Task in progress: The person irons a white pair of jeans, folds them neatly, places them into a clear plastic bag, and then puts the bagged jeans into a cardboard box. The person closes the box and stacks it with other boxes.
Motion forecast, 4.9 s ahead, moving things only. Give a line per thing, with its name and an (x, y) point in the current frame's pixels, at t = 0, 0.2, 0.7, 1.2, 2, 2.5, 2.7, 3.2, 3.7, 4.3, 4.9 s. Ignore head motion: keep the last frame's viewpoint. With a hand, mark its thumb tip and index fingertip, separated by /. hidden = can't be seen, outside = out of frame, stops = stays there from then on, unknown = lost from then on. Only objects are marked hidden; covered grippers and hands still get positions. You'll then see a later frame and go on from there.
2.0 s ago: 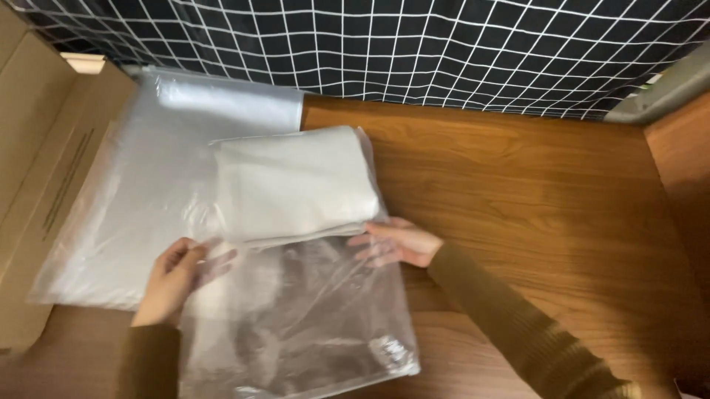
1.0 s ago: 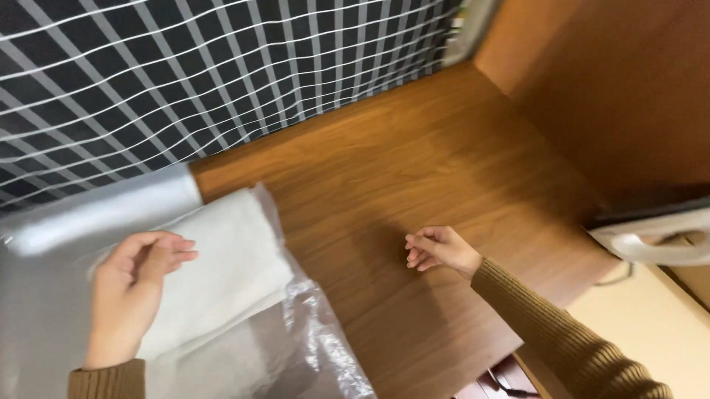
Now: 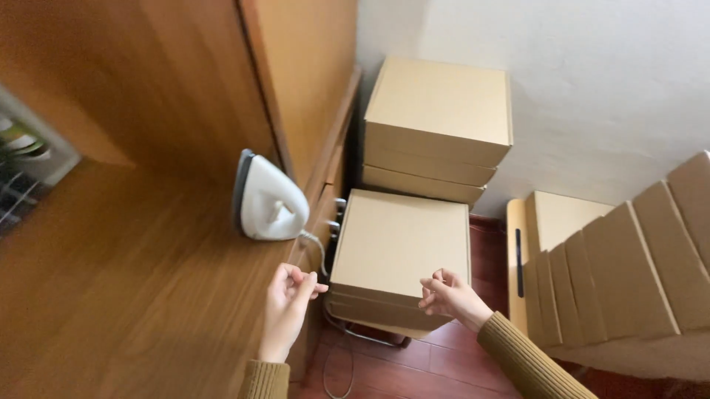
brown cardboard mailer box: (438, 111) (438, 111) (438, 111) (437, 108) (465, 110) (490, 123) (443, 140) (176, 254) (51, 355) (72, 363) (62, 365)
left hand: (312, 275)/(300, 285) (356, 226)/(354, 228) (373, 135)/(361, 132) (384, 107)/(366, 111) (401, 122)/(374, 133) (440, 242)/(409, 210) (398, 320)/(349, 271) outside outside outside outside
right hand: (421, 280)/(437, 285) (468, 248)/(469, 253) (501, 146)/(503, 159) (505, 116)/(505, 147) (558, 148)/(547, 156) (644, 223)/(597, 202) (613, 244)/(559, 236) (422, 287)/(394, 277) (220, 312)/(228, 293) (178, 298)/(192, 280) (158, 280)/(187, 292)

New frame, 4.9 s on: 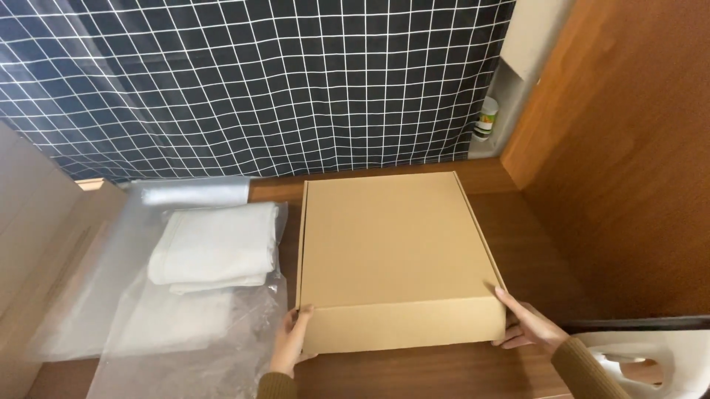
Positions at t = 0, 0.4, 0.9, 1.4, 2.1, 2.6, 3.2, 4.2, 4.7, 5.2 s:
brown cardboard mailer box: (394, 255) (393, 253) (393, 253) (391, 252) (395, 273) (391, 214) (387, 197) (412, 199) (417, 204) (417, 204)
left hand: (310, 304)/(298, 309) (317, 305)/(302, 309) (309, 306)/(301, 296) (277, 300)/(282, 287) (225, 243)/(274, 219) (241, 142)/(275, 118) (291, 173)/(303, 166) (282, 182)/(280, 171) (124, 267)/(130, 264) (129, 282)/(137, 299)
right hand: (497, 289)/(485, 307) (494, 281)/(498, 332) (506, 298)/(488, 292) (507, 297)/(487, 325) (570, 226)/(545, 220) (566, 110)/(512, 113) (479, 112)/(475, 122) (464, 152)/(482, 130) (287, 243)/(285, 245) (273, 279)/(279, 286)

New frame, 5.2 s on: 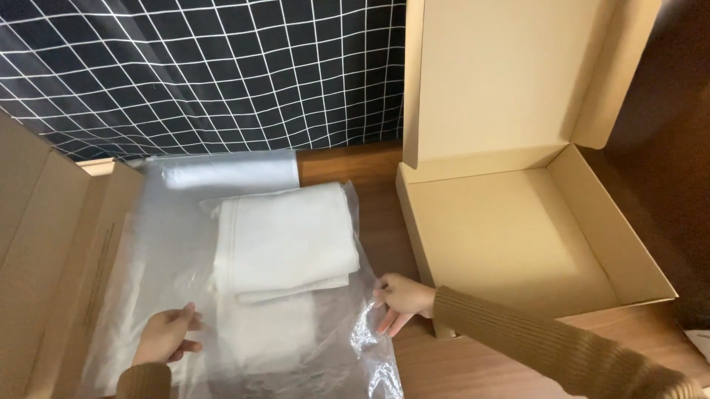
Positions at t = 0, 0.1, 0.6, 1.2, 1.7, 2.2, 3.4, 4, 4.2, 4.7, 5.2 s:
white jeans in clear plastic bag: (286, 268) (285, 268) (275, 254) (257, 184) (265, 211) (269, 260) (268, 272) (267, 280) (265, 287) (264, 296) (266, 294)
left hand: (191, 303)/(200, 319) (192, 303)/(199, 316) (166, 278)/(173, 290) (139, 174)/(148, 173) (141, 227)/(144, 242) (146, 320)/(161, 333) (170, 286)/(176, 296) (168, 319)/(170, 341) (164, 326)/(174, 312) (161, 315)/(167, 320) (184, 264)/(184, 284)
right hand: (375, 290)/(375, 295) (374, 292)/(372, 298) (367, 261)/(375, 271) (351, 142)/(355, 155) (360, 227)/(368, 232) (358, 321)/(365, 324) (342, 270)/(342, 282) (348, 284)/(348, 290) (345, 292)/(351, 298) (351, 288)/(350, 283) (326, 258)/(334, 273)

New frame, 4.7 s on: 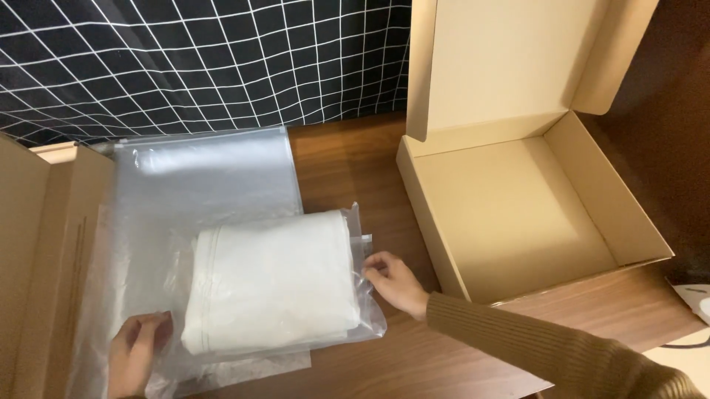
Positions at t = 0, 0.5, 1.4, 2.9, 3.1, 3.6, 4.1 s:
white jeans in clear plastic bag: (273, 286) (277, 286) (324, 228) (475, 218) (481, 220) (408, 199) (408, 199)
brown cardboard mailer box: (510, 157) (510, 157) (510, 157) (510, 157) (510, 157) (513, 141) (485, 144)
left hand: (162, 317)/(167, 321) (187, 260)/(184, 281) (220, 229)/(232, 221) (458, 205)/(436, 213) (467, 199)/(429, 201) (436, 223)/(412, 201) (402, 226)/(388, 197)
right hand: (366, 271)/(363, 266) (342, 243)/(347, 257) (457, 165)/(446, 190) (574, 170)/(559, 183) (579, 170)/(563, 183) (629, 167)/(613, 166) (597, 173)/(580, 169)

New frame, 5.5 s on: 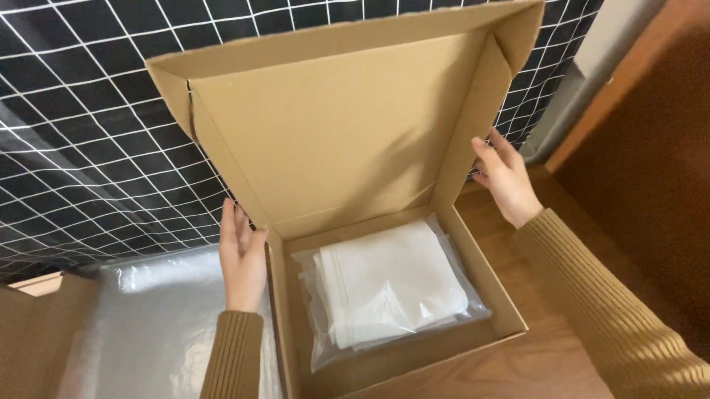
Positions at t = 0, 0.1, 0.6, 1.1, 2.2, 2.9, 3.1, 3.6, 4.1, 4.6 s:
brown cardboard mailer box: (366, 216) (363, 224) (399, 287) (416, 334) (399, 323) (403, 328) (405, 326) (399, 311) (404, 319) (400, 313)
left hand: (265, 232)/(227, 201) (256, 233)/(212, 204) (222, 323)/(194, 259) outside/(273, 392) outside outside outside outside outside/(253, 394) outside/(247, 395)
right hand: (473, 138)/(488, 132) (503, 128)/(515, 112) (588, 200)/(580, 162) (592, 331)/(566, 299) (538, 360)/(524, 343) (594, 375)/(558, 312) (609, 370)/(570, 302) (604, 353)/(572, 293) (653, 350)/(581, 292) (575, 343)/(578, 292)

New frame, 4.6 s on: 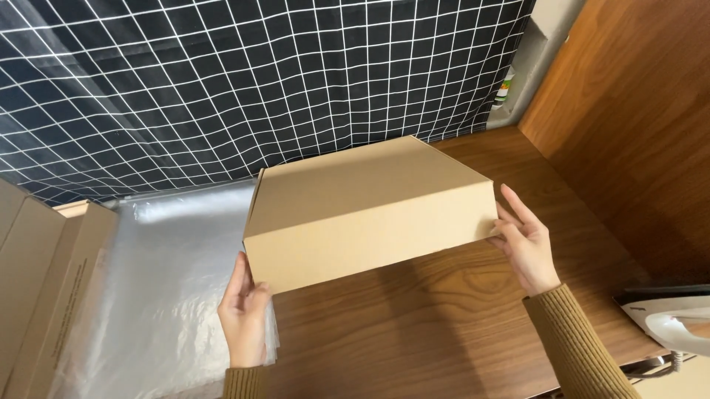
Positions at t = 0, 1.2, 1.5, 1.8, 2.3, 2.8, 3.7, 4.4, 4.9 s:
brown cardboard mailer box: (364, 208) (356, 211) (356, 210) (361, 225) (397, 245) (489, 261) outside hidden outside
left hand: (268, 285)/(239, 258) (247, 236)/(263, 238) (269, 250)/(272, 248) (274, 273)/(273, 265) (289, 331)/(286, 307) (337, 364)/(335, 319) (631, 325)/(625, 280) outside outside
right hand: (497, 223)/(504, 188) (485, 192)/(461, 212) (451, 193)/(440, 207) (458, 226)/(445, 234) (523, 268)/(504, 260) (692, 328)/(628, 317) outside unknown

